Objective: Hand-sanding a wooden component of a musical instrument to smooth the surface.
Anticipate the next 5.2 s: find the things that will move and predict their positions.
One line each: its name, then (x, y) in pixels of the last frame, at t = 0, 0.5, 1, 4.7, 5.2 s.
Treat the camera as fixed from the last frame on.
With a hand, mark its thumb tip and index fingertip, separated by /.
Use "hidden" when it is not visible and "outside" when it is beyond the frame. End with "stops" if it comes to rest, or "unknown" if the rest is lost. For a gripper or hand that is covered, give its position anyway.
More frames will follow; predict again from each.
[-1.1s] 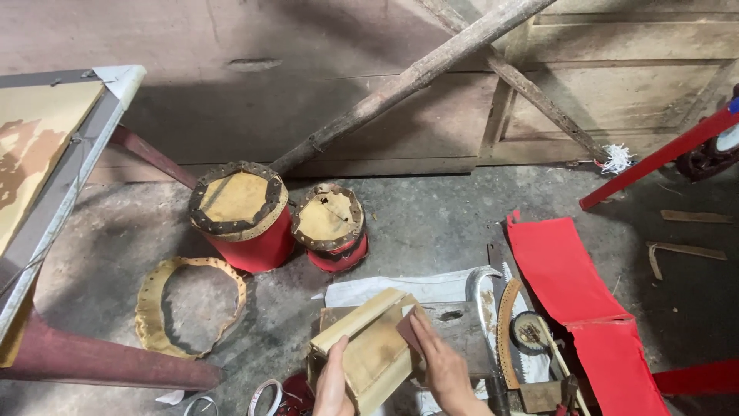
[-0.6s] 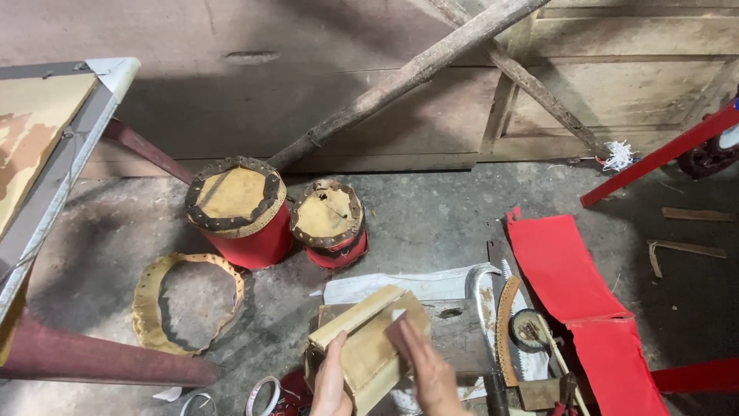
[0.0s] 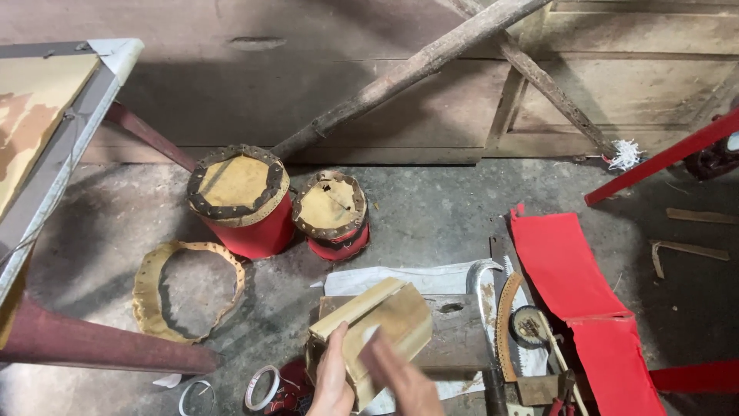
wooden drum shell: (369, 340) (371, 339) (367, 340) (384, 332) (383, 331)
piece of sandpaper: (374, 350) (389, 331) (391, 328) (386, 338) (387, 339)
right hand: (389, 385)/(383, 338) (393, 349)/(403, 322) (415, 361)/(403, 321) (421, 364)/(385, 329) (426, 366)/(386, 330)

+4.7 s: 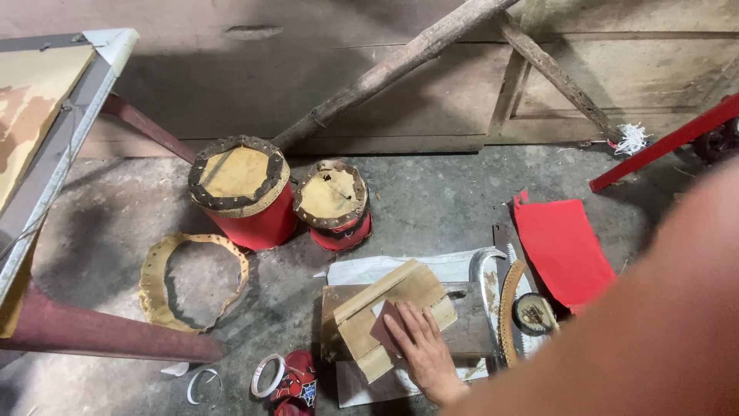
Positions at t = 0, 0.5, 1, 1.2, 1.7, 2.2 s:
piece of sandpaper: (389, 325) (390, 325) (391, 326) (392, 326) (401, 314) (422, 291)
right hand: (424, 350)/(388, 316) (429, 352)/(388, 317) (394, 349)/(390, 317) (404, 351)/(389, 317) (423, 347)/(399, 306) (421, 297)/(423, 277)

